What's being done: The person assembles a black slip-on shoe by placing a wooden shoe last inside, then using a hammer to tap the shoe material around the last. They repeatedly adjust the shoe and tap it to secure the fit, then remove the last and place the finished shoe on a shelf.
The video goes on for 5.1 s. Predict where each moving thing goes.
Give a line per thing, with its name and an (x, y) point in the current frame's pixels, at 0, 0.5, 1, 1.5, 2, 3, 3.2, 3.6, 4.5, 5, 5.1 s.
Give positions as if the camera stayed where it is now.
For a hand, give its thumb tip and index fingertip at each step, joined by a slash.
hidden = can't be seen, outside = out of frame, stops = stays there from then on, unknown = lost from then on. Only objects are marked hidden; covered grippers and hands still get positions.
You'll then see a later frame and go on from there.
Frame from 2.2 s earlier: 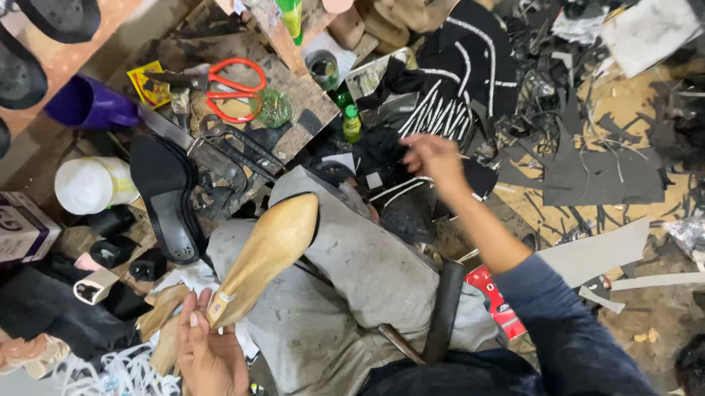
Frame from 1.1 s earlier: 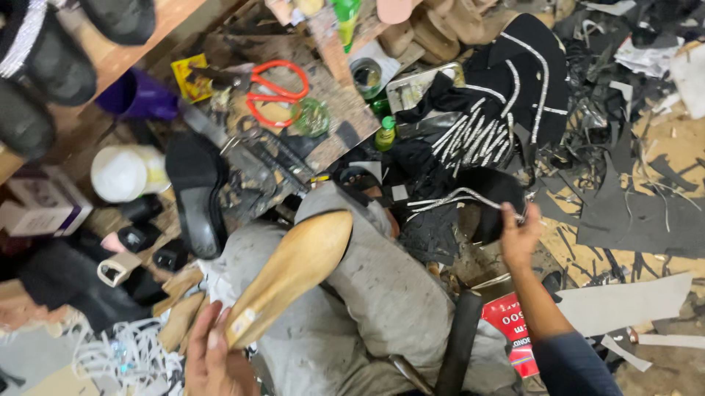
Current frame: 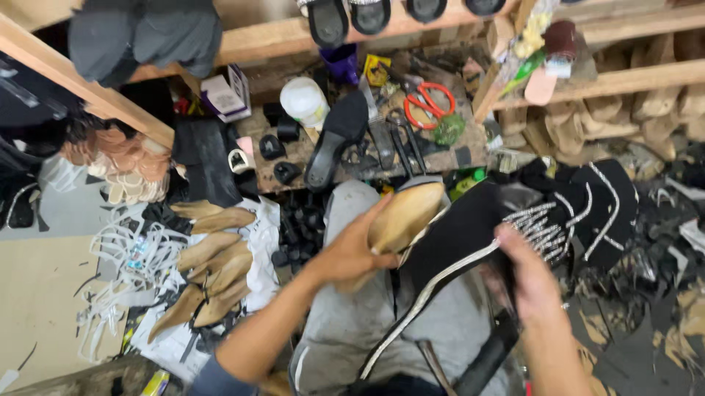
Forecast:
wooden shoe last: (399, 223) (361, 222) (381, 274) (379, 272) (321, 240) (391, 337) (399, 365) (407, 385) stops
black shoe upper with rhinestone strap: (457, 236) (431, 266) (431, 266) (431, 266) (430, 263) (360, 281) (372, 289) (392, 314) (395, 316) (387, 300) (387, 302)
left hand: (400, 263)/(392, 191) (309, 260)/(316, 200) (362, 269)/(373, 212) (358, 260)/(357, 205) (288, 200)/(292, 187) (357, 267)/(363, 254) (378, 285)/(384, 264) (356, 282)/(371, 283) (364, 324)/(356, 327) (363, 312)/(361, 320) (362, 312)/(361, 320)
right hand: (502, 230)/(493, 233) (371, 303)/(389, 243) (408, 334)/(428, 309) (403, 328)/(419, 300) (456, 273)/(473, 264) (401, 273)/(389, 269) (415, 284)/(402, 272) (430, 315)/(414, 289) (440, 305)/(438, 302) (435, 293)/(429, 297) (435, 294)/(431, 297)

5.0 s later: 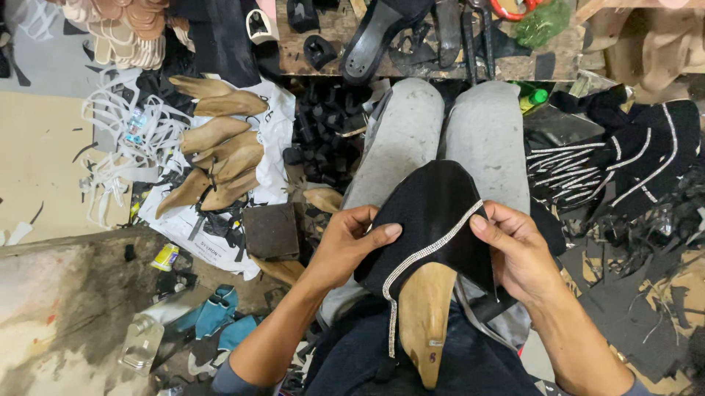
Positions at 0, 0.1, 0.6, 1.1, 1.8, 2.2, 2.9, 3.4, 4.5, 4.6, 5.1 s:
wooden shoe last: (425, 306) (425, 306) (423, 305) (426, 300) (411, 304) (391, 314) (383, 331) (414, 306) (453, 314) (449, 312) (397, 308)
black shoe upper with rhinestone strap: (430, 223) (429, 225) (430, 222) (436, 215) (409, 216) (390, 220) (379, 235) (415, 212) (470, 240) (468, 237) (398, 208)
left hand: (396, 230)/(390, 237) (394, 229)/(390, 236) (396, 229)/(387, 238) (410, 224)/(407, 212) (386, 243)/(389, 220) (351, 246)/(370, 219) (337, 259)/(365, 229) (394, 247)/(394, 224) (417, 253)/(418, 257) (396, 238)/(398, 210) (362, 253)/(376, 196)
right hand: (477, 222)/(468, 225) (476, 223)/(469, 224) (474, 221)/(468, 224) (464, 220)/(468, 225) (444, 244)/(445, 232) (431, 276)/(429, 278) (417, 282)/(413, 278) (478, 202)/(458, 180) (471, 164)/(497, 186) (452, 160)/(485, 177) (429, 255)/(417, 240)

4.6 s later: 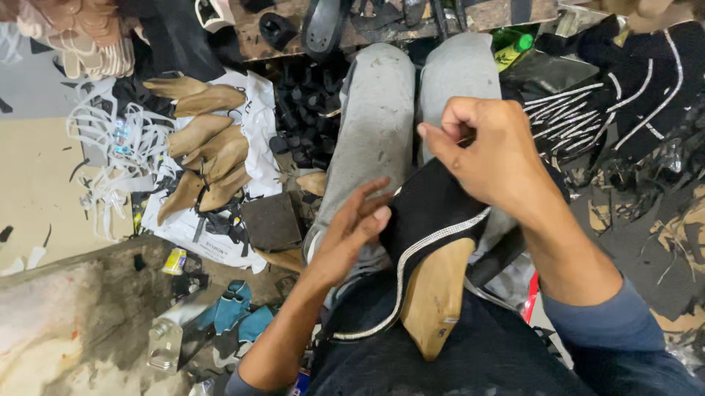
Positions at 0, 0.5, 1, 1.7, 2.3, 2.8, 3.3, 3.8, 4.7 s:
wooden shoe last: (436, 286) (389, 286) (405, 290) (427, 288) (428, 286) (428, 286) (429, 285) (378, 304) (384, 321)
black shoe upper with rhinestone strap: (435, 211) (369, 193) (389, 193) (417, 195) (420, 192) (420, 191) (421, 189) (359, 217) (361, 241)
left hand: (381, 217)/(382, 187) (344, 238)/(357, 177) (366, 238)/(373, 182) (380, 229)/(391, 196) (387, 226)/(398, 202) (386, 225)/(399, 201) (390, 221)/(400, 193) (342, 242)/(347, 203) (352, 229)/(357, 216)
right hand: (423, 129)/(459, 142) (417, 229)/(404, 216) (430, 246)/(425, 228) (472, 226)/(456, 221) (475, 220)/(459, 218) (472, 221)/(456, 219) (464, 224)/(455, 224) (415, 245)/(415, 246) (412, 257)/(372, 232)

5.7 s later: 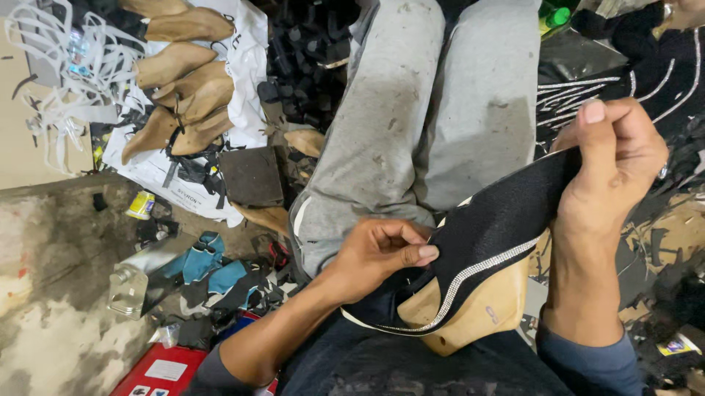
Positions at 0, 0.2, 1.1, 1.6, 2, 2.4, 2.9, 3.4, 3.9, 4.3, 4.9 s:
wooden shoe last: (483, 306) (481, 308) (488, 263) (419, 121) (406, 107) (450, 113) (421, 141) (428, 148) (429, 145) (433, 128) (385, 52)
black shoe upper with rhinestone strap: (493, 225) (496, 226) (527, 232) (424, 70) (400, 63) (436, 25) (388, 1) outside outside outside outside
left hand: (426, 252)/(426, 255) (427, 254)/(426, 258) (459, 295)/(471, 221) (406, 135)/(386, 84) (393, 119)/(379, 85) (358, 101)/(359, 25) (296, 57)/(438, 25) (307, 43)/(471, 35) (305, 36)/(463, 3) (312, 38)/outside (252, 4)/outside
right hand: (591, 107)/(578, 133) (597, 119)/(586, 147) (675, 126)/(618, 132) (438, 144)/(441, 101) (416, 128)/(438, 84) (452, 156)/(450, 110) (398, 199)/(450, 139) (404, 199)/(456, 148) (404, 198)/(455, 144) (411, 190)/(462, 127) (442, 179)/(440, 141)

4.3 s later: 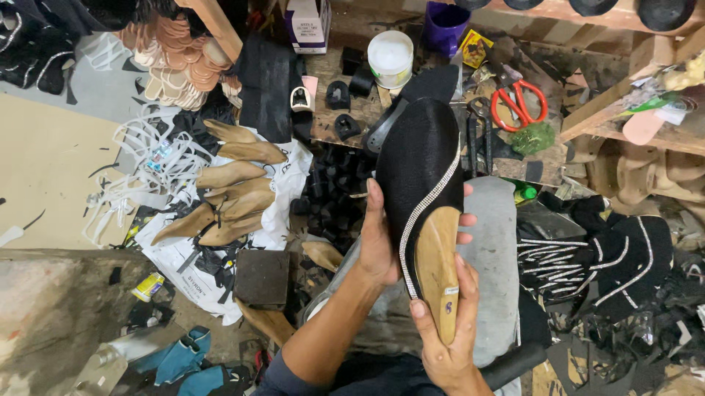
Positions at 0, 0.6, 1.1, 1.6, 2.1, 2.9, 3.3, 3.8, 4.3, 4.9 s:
wooden shoe last: (436, 253) (403, 197) (417, 221) (433, 247) (430, 235) (417, 222) (440, 215) (368, 173) (367, 144) (441, 162)
black shoe upper with rhinestone strap: (420, 163) (349, 147) (367, 154) (429, 193) (412, 172) (387, 140) (389, 160) (346, 143) (355, 124) (446, 148)
black metal lasting pincers: (479, 134) (479, 134) (479, 134) (479, 134) (479, 134) (479, 134) (479, 134) (479, 134) (479, 132) (608, 171)
left hand: (363, 184)/(451, 176) (322, 156)/(343, 140) (339, 170)/(375, 153) (418, 197)/(426, 177) (392, 176)/(404, 153) (344, 170)/(409, 162) (356, 179)/(382, 156) (327, 141)/(329, 121) (351, 130)/(333, 108) (447, 151)/(440, 119)
right hand: (416, 300)/(458, 256) (441, 296)/(440, 265) (443, 279)/(449, 238) (451, 295)/(411, 275) (467, 265)/(423, 257) (457, 278)/(443, 228) (474, 251)/(446, 221) (493, 196)/(485, 182) (467, 159)/(485, 139) (615, 169)/(607, 166)

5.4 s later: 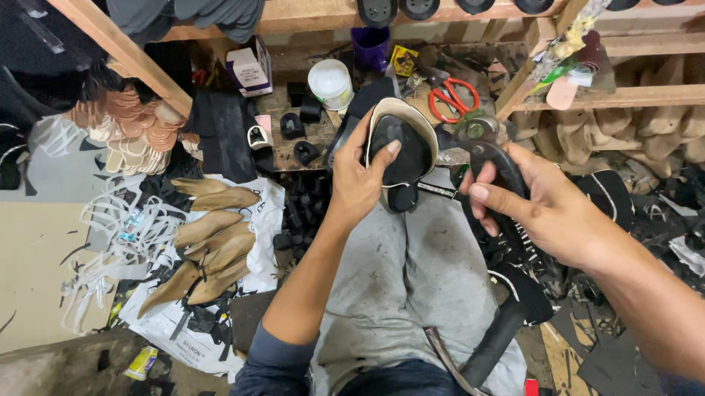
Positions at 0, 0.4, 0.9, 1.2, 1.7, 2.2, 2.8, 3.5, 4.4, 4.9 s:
wooden shoe last: (400, 156) (387, 152) (362, 154) (331, 171) (346, 167) (420, 180) (428, 194) (415, 182) (414, 241) (412, 241)
black shoe upper with rhinestone strap: (401, 141) (382, 135) (340, 138) (306, 161) (328, 159) (423, 168) (430, 187) (418, 171) (412, 223) (414, 218)
black metal lasting pincers: (496, 181) (484, 192) (451, 214) (413, 215) (407, 203) (479, 211) (482, 213) (431, 204) (448, 225) (434, 261)
left hand: (395, 145)/(383, 108) (376, 136)/(361, 104) (329, 136)/(315, 117) (294, 160)/(281, 147) (319, 153)/(298, 128) (419, 181)/(418, 140) (431, 198)/(442, 161) (409, 196)/(421, 141) (416, 217)/(414, 189) (411, 224)/(408, 194)
right hand: (474, 191)/(480, 189) (462, 200)/(462, 200) (444, 212)/(440, 222) (417, 218)/(405, 220) (402, 202)/(397, 204) (472, 231)/(455, 215) (474, 236)/(464, 220) (424, 226)/(434, 208) (448, 241)/(452, 244) (442, 275)/(449, 297)

